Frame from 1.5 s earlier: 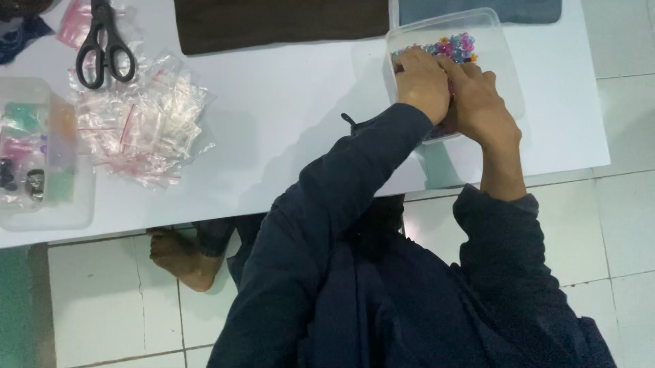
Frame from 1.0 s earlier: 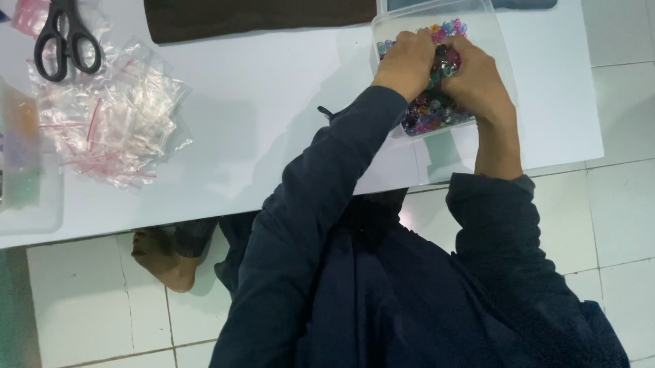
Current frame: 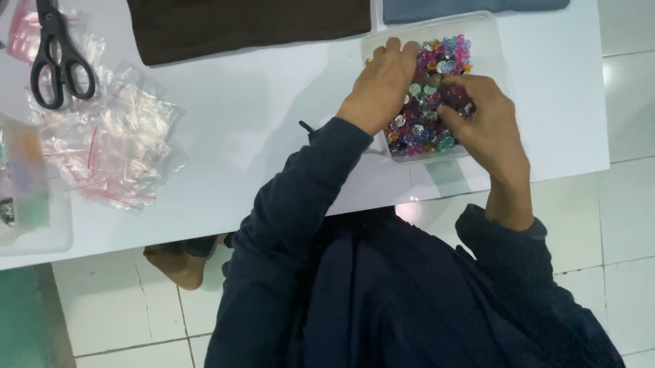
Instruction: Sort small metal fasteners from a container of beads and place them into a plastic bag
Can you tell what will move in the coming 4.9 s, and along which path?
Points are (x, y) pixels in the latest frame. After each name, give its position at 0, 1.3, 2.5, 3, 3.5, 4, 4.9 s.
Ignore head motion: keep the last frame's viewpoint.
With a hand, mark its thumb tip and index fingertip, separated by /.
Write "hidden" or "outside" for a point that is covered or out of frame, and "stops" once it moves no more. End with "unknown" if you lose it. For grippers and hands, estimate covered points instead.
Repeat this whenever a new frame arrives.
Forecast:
left hand: (383, 80)/(411, 59) (426, 123)/(434, 86) (407, 119)/(435, 74) (414, 118)/(452, 78) (405, 85)/(436, 76) (414, 98)/(423, 96) (414, 99)/(426, 87)
right hand: (444, 111)/(445, 81) (457, 111)/(445, 71) (443, 124)/(446, 70) (451, 125)/(446, 67) (473, 98)/(467, 83) (448, 105)/(447, 114) (445, 118)/(436, 106)

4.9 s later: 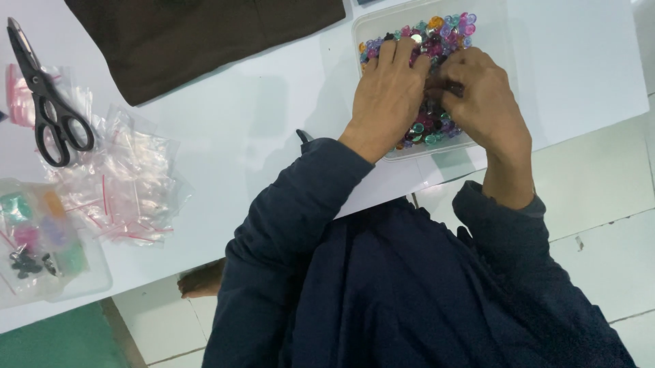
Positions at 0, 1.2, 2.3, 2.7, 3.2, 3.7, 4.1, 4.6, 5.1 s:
dark metal button: hidden hidden hidden hidden (421, 39) (389, 47) (302, 107) (277, 134) (272, 141)
left hand: (408, 82)/(418, 66) (255, 144)/(255, 142) (382, 66)/(396, 61) (403, 42)/(406, 51) (405, 46)/(406, 47) (377, 57)/(391, 55) (283, 122)/(291, 114) (256, 147)/(257, 131) (252, 144)/(255, 130)
right hand: (445, 97)/(433, 85) (266, 140)/(265, 136) (422, 48)/(406, 36) (434, 60)/(424, 54) (428, 50)/(422, 41) (385, 60)/(385, 47) (285, 122)/(283, 111) (274, 141)/(266, 140) (269, 145)/(261, 136)

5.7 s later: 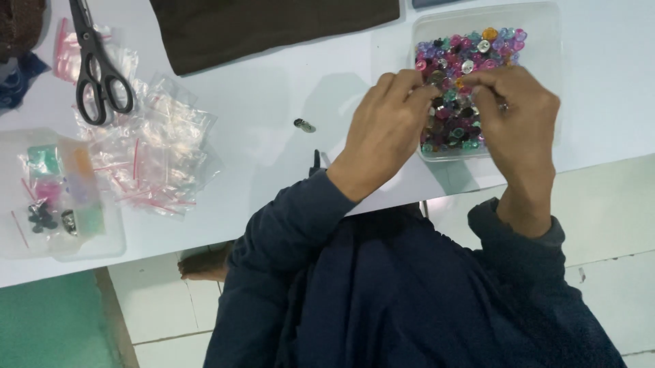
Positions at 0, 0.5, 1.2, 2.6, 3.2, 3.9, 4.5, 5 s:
dark metal button: hidden hidden (479, 64) (311, 119) stops
left hand: (414, 103)/(433, 87) (449, 69)/(457, 68) (476, 68)/(469, 67) (307, 133)/(292, 121) (309, 127)/(297, 107) (450, 85)/(457, 86) (448, 85)/(451, 87) (464, 78)/(464, 80)
right hand: (479, 88)/(463, 76) (483, 71)/(473, 80) (491, 63)/(486, 70) (309, 110)/(310, 112) (320, 122)/(308, 114) (490, 99)/(471, 67) (481, 81)/(472, 82) (485, 81)/(480, 73)

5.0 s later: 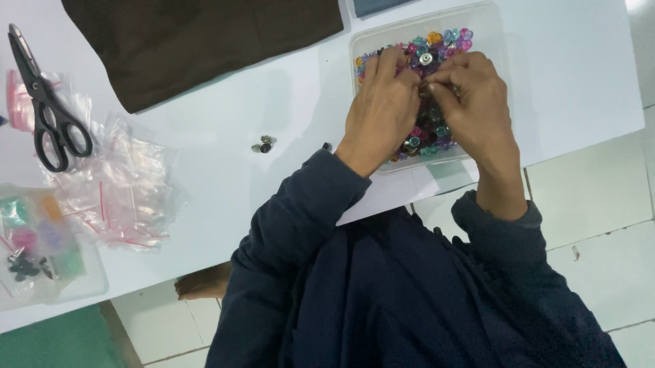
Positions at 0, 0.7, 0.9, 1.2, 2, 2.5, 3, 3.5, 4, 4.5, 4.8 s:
dark metal button: (425, 85) (397, 93) (353, 110) (274, 149) (263, 155) stops
left hand: (412, 86)/(413, 87) (389, 104)/(382, 107) (345, 123)/(342, 125) (250, 157)/(255, 147) (247, 153)/(242, 149) (240, 146)/(241, 139) (396, 103)/(410, 87) (399, 88)/(406, 86) (393, 89)/(401, 87) (399, 89)/(408, 79) (415, 85)/(409, 84)
right hand: (433, 87)/(427, 79) (401, 92)/(401, 93) (357, 107)/(357, 108) (269, 149)/(275, 145) (260, 153)/(263, 153) (273, 172)/(269, 167) (458, 97)/(439, 82) (438, 97)/(422, 83) (428, 86)/(423, 77) (434, 88)/(430, 74) (430, 83)/(425, 75)

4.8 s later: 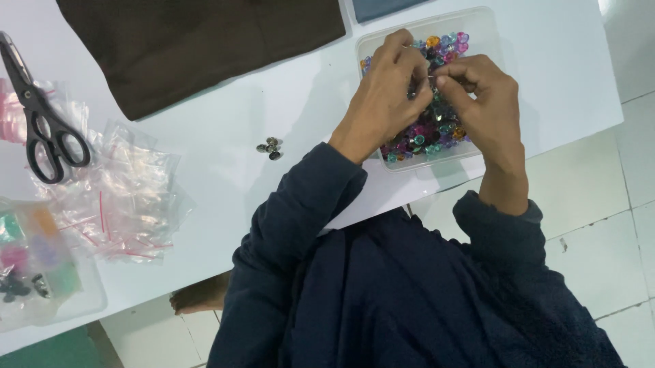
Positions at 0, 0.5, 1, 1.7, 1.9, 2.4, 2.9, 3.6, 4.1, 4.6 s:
dark metal button: (431, 75) (358, 114) (282, 152) stops
dark metal button: hidden hidden hidden hidden hidden hidden hidden (394, 122) (354, 140) (289, 141)
left hand: (426, 82)/(420, 81) (346, 128)/(346, 121) (265, 167)/(241, 140) (273, 159)/(257, 137) (271, 158)/(257, 135) (329, 137)/(336, 122) (375, 116)/(377, 118) (385, 127)/(378, 126) (347, 142)/(346, 142) (281, 163)/(258, 136)
right hand: (440, 80)/(434, 73) (361, 114)/(360, 109) (282, 149)/(280, 148) (280, 150)/(276, 145) (283, 152)/(277, 142) (363, 166)/(351, 158) (396, 125)/(396, 116) (401, 125)/(395, 121) (356, 141)/(351, 140) (293, 137)/(280, 137)

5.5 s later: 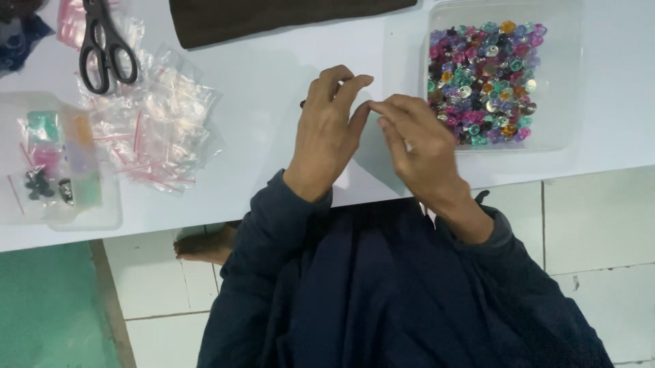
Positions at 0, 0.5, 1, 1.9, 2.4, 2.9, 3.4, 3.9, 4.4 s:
dark metal button: hidden hidden (473, 96) (377, 103) (329, 96) (324, 105) (327, 103) stops
left hand: (363, 101)/(368, 79) (440, 97)/(445, 104) (467, 89)/(458, 95) (376, 109)/(376, 102) (311, 122)/(307, 94) (312, 118)/(314, 99) (367, 109)/(370, 86) (473, 109)/(482, 103) (491, 98)/(484, 91)
right hand: (384, 118)/(374, 101) (468, 104)/(462, 96) (478, 93)/(485, 98) (379, 106)/(375, 98) (336, 93)/(322, 84) (333, 100)/(319, 93) (388, 107)/(375, 94) (506, 111)/(492, 99) (496, 98)/(499, 89)

